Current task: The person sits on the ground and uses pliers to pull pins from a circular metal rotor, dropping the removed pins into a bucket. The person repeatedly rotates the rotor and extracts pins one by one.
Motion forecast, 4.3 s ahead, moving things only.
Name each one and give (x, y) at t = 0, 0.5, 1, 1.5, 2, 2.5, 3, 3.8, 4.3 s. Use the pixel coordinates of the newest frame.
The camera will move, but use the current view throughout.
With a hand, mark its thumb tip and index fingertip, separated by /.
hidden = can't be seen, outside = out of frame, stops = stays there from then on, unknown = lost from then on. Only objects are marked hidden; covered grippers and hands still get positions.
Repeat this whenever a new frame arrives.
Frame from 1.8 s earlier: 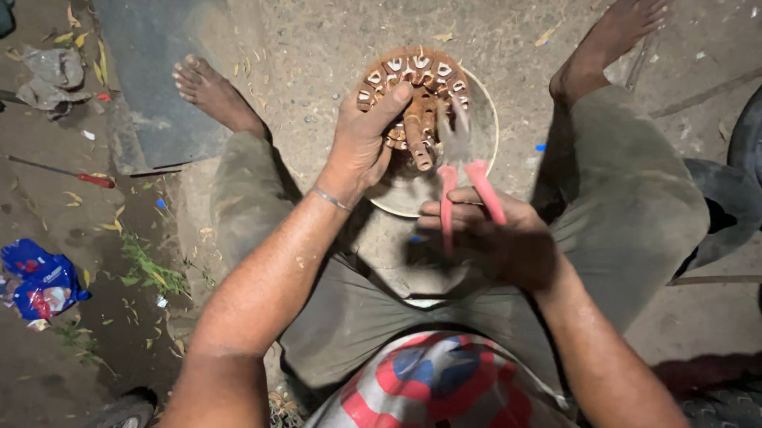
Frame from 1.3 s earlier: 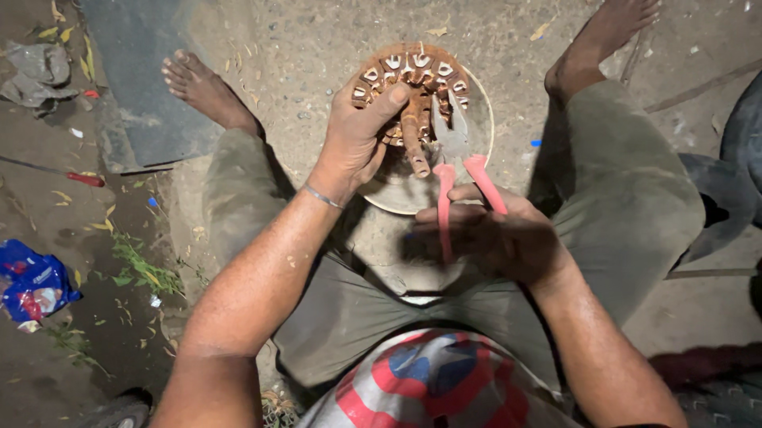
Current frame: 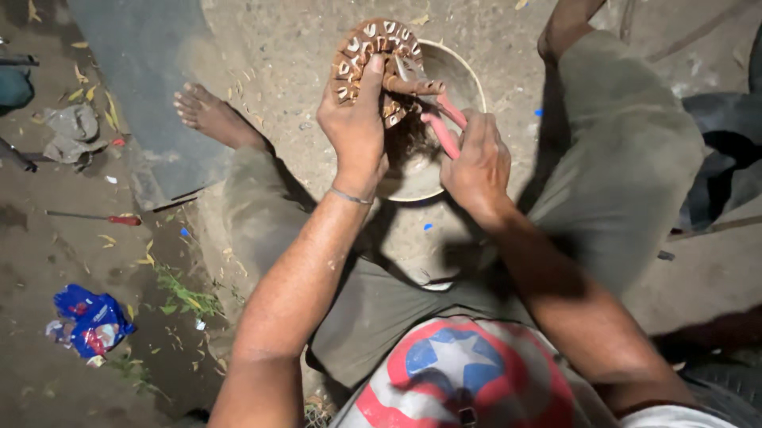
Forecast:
rusty circular metal rotor with shaft: (380, 75) (362, 89) (375, 91) (382, 91) (391, 107) (389, 89) (395, 103) (369, 100) (369, 94)
pink-handled pliers: (431, 109) (416, 145) (435, 149) (439, 124) (444, 126) (475, 111) (446, 139) (431, 145) (429, 163)
left hand: (375, 62)/(364, 47) (360, 82)/(349, 62) (376, 88)/(364, 54) (379, 71)/(380, 64) (389, 91)/(381, 84) (382, 76)/(381, 61) (389, 89)/(388, 78) (340, 72)/(365, 63) (342, 63)/(362, 54)
right hand: (454, 145)/(463, 113) (431, 197)/(409, 177) (463, 202)/(439, 211) (442, 168)/(447, 155) (439, 167)/(451, 130) (505, 176)/(493, 198) (447, 188)/(434, 187) (436, 208)/(422, 190) (448, 207)/(418, 201)

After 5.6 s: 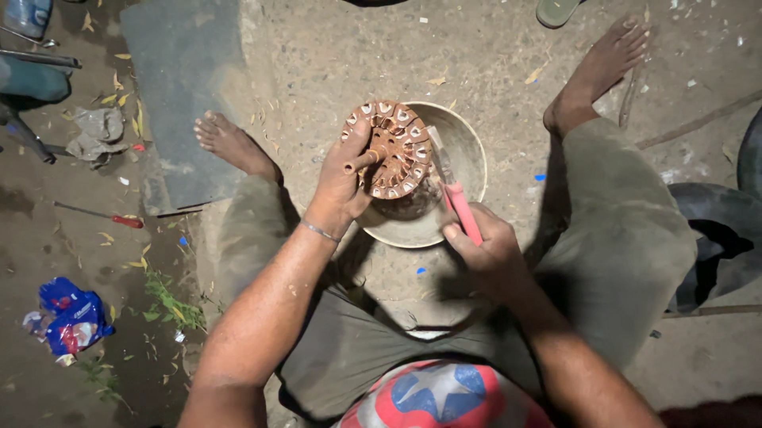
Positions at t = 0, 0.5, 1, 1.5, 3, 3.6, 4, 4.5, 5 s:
rusty circular metal rotor with shaft: (387, 149) (409, 122) (436, 125) (449, 137) (481, 149) (478, 153) (480, 156) (484, 167) (498, 167)
pink-handled pliers: (451, 188) (471, 180) (491, 147) (527, 101) (530, 115) (527, 118) (531, 115) (534, 115) (524, 114)
left hand: (360, 122)/(381, 111) (387, 102)/(403, 96) (428, 99)/(437, 91) (444, 107)/(451, 105) (468, 131)/(471, 129) (466, 131)/(472, 128) (466, 131)/(478, 131) (464, 137)/(480, 153) (483, 197)/(472, 213)
right hand: (450, 232)/(448, 224) (465, 199)/(456, 210) (498, 170)/(476, 166) (514, 127)/(515, 120) (517, 145)/(508, 154) (513, 146)/(508, 157) (512, 151)/(512, 167) (515, 154)/(511, 153) (504, 168)/(530, 161)

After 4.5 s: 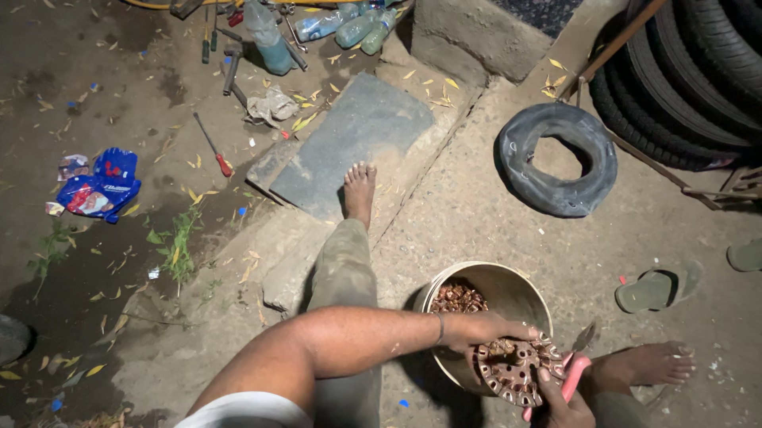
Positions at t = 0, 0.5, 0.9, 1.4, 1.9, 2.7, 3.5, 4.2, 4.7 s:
rusty circular metal rotor with shaft: (518, 366) (521, 374) (505, 364) (522, 334) (528, 331) (527, 316) (462, 267) (478, 288) (479, 299)
pink-handled pliers: (575, 360) (569, 353) (524, 342) (546, 333) (555, 334) (593, 359) (528, 375) (510, 367) (508, 372)
left hand: (534, 335)/(530, 354) (505, 389)/(480, 393) (498, 391)/(496, 403) (527, 346)/(525, 352) (517, 339)/(518, 335) (523, 329)/(531, 313) (453, 301)/(467, 264) (472, 328)/(500, 299) (482, 328)/(497, 305)
right hand: (542, 376)/(536, 372) (526, 379)/(550, 392) (506, 376)/(527, 367) (525, 372)/(536, 353) (535, 368)/(545, 376) (566, 396)/(574, 387) (501, 390)/(509, 374) (507, 410)/(517, 372) (501, 414)/(512, 375)

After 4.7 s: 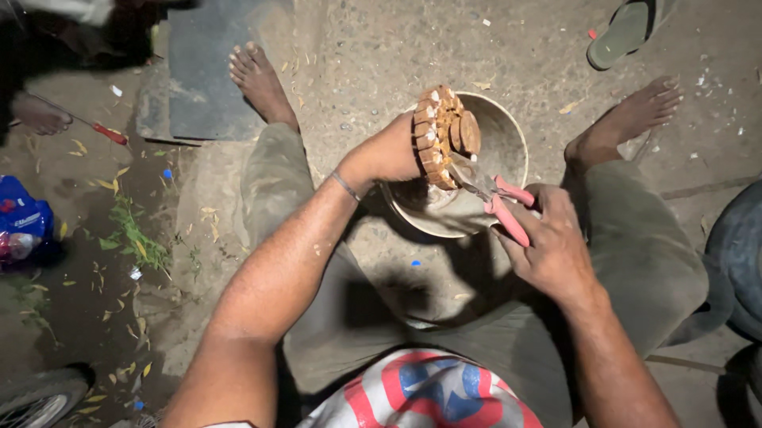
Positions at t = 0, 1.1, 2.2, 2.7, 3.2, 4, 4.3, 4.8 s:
rusty circular metal rotor with shaft: (441, 137) (443, 134) (457, 128) (451, 116) (454, 120) (465, 148) (466, 140) (437, 134)
pink-handled pliers: (493, 196) (479, 193) (486, 193) (497, 176) (505, 179) (495, 216) (503, 201) (483, 199)
left hand: (454, 166)/(462, 133) (420, 69)/(466, 105) (447, 78)/(469, 96) (457, 77)/(465, 86) (462, 84)/(468, 84) (473, 131)/(493, 117) (473, 90)/(491, 106) (445, 94)/(445, 95)
right hand: (500, 235)/(497, 197) (471, 240)/(466, 223) (462, 240)/(453, 233) (482, 217)/(480, 204) (503, 226)/(495, 198) (489, 259)/(467, 217) (487, 240)/(471, 210) (481, 236)/(476, 207)

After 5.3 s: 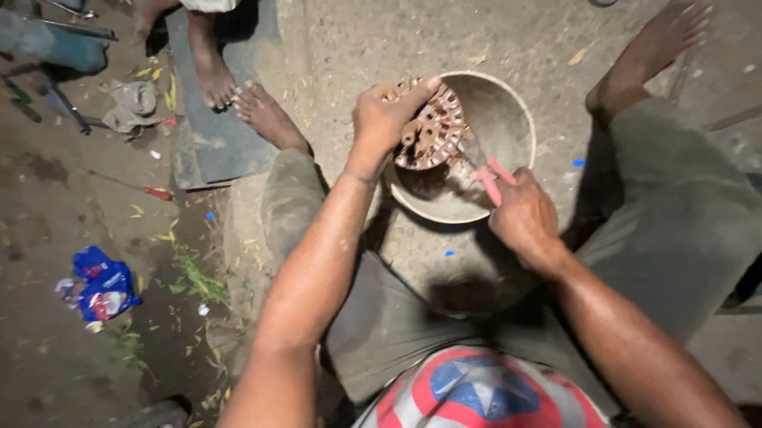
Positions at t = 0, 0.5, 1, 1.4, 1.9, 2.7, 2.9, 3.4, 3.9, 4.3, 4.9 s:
rusty circular metal rotor with shaft: (426, 124) (443, 117) (447, 89) (501, 115) (522, 107) (533, 129) (524, 119) (422, 69) (431, 64) stops
pink-handled pliers: (485, 169) (511, 150) (530, 124) (527, 151) (556, 130) (598, 87) (596, 77) (505, 142) (498, 133) (508, 123) (508, 123)
left hand: (432, 81)/(421, 101) (447, 77)/(439, 93) (425, 38)/(426, 83) (471, 51)/(476, 79) (490, 62)/(489, 38) (521, 122)/(535, 101) (513, 102)/(524, 88) (376, 52)/(405, 30) (380, 46)/(411, 32) (396, 44)/(410, 31) (404, 45)/(416, 37)
right hand: (502, 204)/(491, 181) (529, 189)/(524, 166) (532, 167)/(540, 132) (560, 114)/(504, 157) (553, 139)/(550, 101) (557, 152)/(566, 117) (558, 141)/(571, 114) (506, 182)/(495, 183) (501, 175)/(491, 186) (514, 167)/(504, 176) (523, 159)/(509, 179)

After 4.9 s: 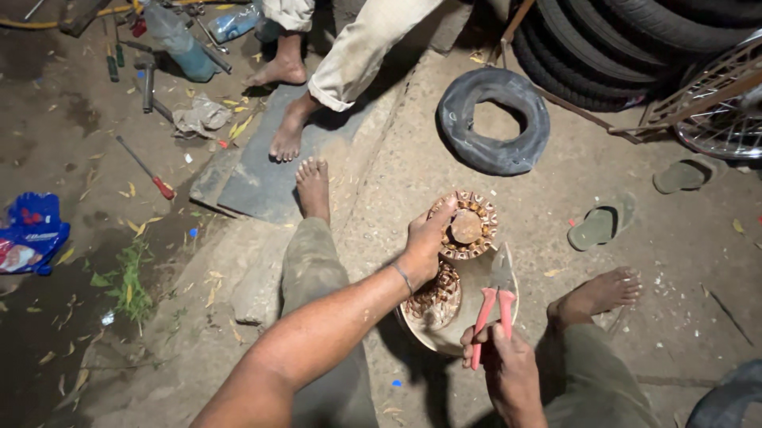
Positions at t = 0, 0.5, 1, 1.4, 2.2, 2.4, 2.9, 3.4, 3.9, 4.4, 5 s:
pink-handled pliers: (498, 294) (489, 296) (504, 297) (548, 296) (524, 295) (524, 296) (519, 297) (512, 298) (507, 298) (505, 297) (499, 297)
left hand: (451, 203)/(458, 202) (454, 205)/(459, 206) (449, 200)/(458, 205) (450, 202)/(457, 207) (459, 211)/(462, 210) (458, 211)/(461, 212) stops
right hand: (499, 327)/(482, 338) (482, 343)/(479, 351) (496, 368)/(493, 361) (548, 363)/(525, 347) (523, 359)/(510, 355) (523, 361)/(510, 357) (512, 361)/(507, 362) (503, 361)/(501, 362) (498, 361)/(496, 361) (501, 360)/(497, 359) (493, 361)/(491, 361)

